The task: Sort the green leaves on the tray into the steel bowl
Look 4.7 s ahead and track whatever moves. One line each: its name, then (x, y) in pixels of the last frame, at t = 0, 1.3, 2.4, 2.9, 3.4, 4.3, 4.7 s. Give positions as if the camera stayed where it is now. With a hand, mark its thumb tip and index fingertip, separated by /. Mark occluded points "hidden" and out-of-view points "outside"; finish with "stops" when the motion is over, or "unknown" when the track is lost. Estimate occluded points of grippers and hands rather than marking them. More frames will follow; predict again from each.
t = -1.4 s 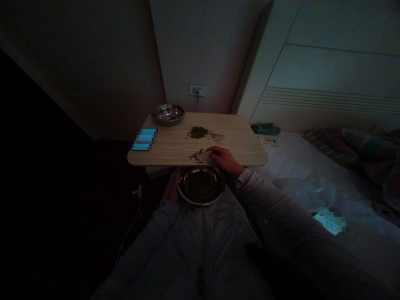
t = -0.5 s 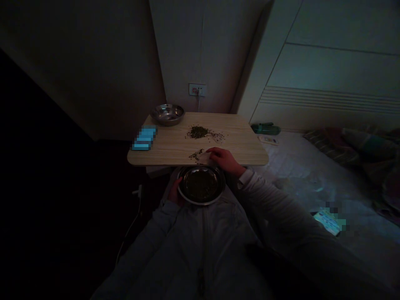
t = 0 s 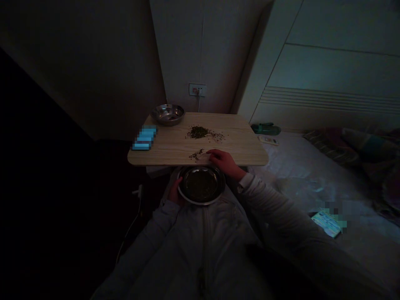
small translucent plastic scraper: (205, 158) (210, 158) (217, 147) (207, 152) (204, 153) stops
right hand: (211, 159)/(204, 154) (218, 161)/(212, 155) (224, 148)/(220, 143) (212, 153)/(208, 149) (211, 152)/(205, 148) stops

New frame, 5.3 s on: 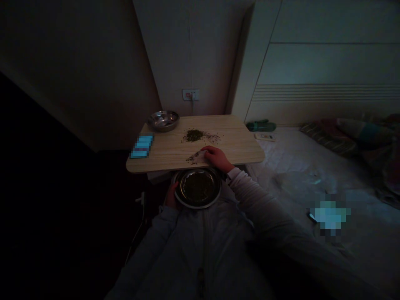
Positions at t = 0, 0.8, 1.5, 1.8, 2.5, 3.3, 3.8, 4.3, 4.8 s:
small translucent plastic scraper: (199, 156) (198, 157) (196, 159) (198, 157) (194, 157) (205, 150) (204, 151) (203, 154) (202, 156)
right hand: (205, 154)/(200, 151) (204, 157)/(198, 153) (203, 160)/(196, 155) (203, 157)/(197, 153) (200, 156)/(195, 152) (210, 149)/(206, 145) (210, 151)/(205, 147) (210, 152)/(204, 149) (209, 154)/(203, 152)

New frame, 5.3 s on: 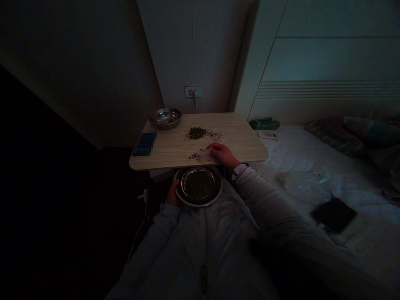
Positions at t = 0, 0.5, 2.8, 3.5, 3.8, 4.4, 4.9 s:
left hand: (180, 179)/(184, 178) (180, 179)/(185, 178) (143, 136)/(140, 138) (189, 183)/(191, 183) stops
right hand: (211, 152)/(205, 149) (210, 153)/(204, 150) (214, 186)/(212, 178) (214, 180)/(214, 177) stops

